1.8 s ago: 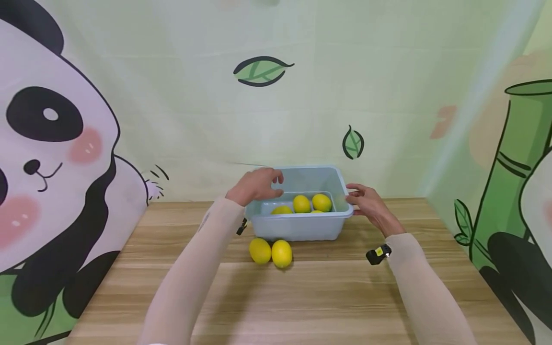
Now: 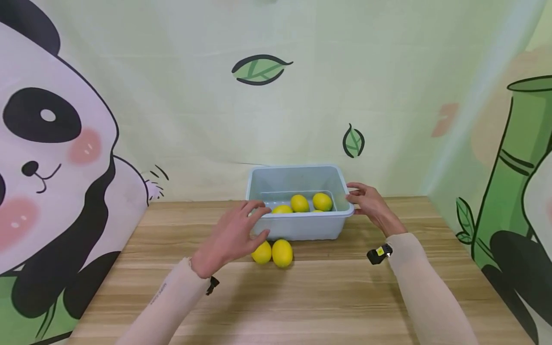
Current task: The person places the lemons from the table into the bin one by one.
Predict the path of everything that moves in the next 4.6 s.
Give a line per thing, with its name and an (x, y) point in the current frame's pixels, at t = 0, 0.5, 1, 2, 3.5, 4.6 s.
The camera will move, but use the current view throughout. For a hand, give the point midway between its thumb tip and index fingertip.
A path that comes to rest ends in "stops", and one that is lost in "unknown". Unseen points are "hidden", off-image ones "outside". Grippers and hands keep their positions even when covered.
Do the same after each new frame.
yellow lemon: (261, 252) (261, 252) (261, 252) (258, 256) (257, 250) (265, 212)
left hand: (267, 217) (268, 241) (267, 246) (265, 253) (264, 246) (270, 210)

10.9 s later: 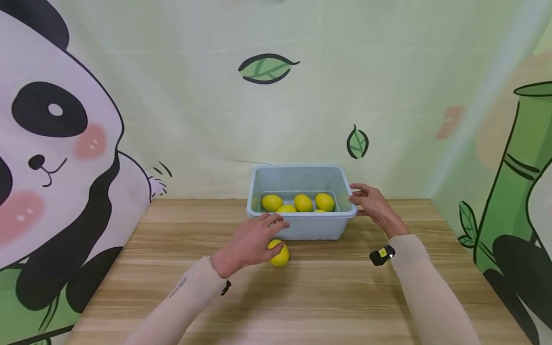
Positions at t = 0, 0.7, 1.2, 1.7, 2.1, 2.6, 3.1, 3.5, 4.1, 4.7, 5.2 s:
yellow lemon: (278, 253) (278, 253) (279, 255) (278, 260) (276, 261) (280, 257) (281, 244) (277, 225) (276, 205) (281, 189) (285, 180)
left hand: (282, 231) (282, 246) (284, 252) (280, 258) (278, 258) (283, 254) (285, 240) (281, 222) (280, 205) (284, 191) (287, 185)

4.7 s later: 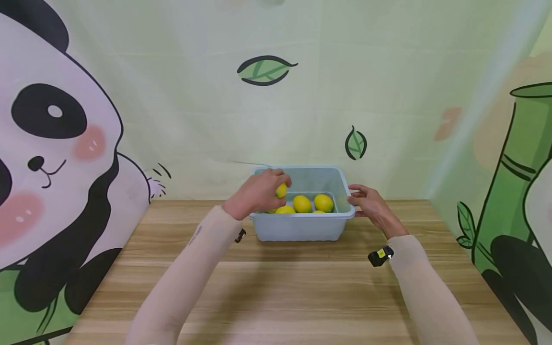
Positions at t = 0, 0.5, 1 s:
yellow lemon: (279, 190) (283, 181) (282, 176)
left hand: (283, 192) (286, 186) (285, 181)

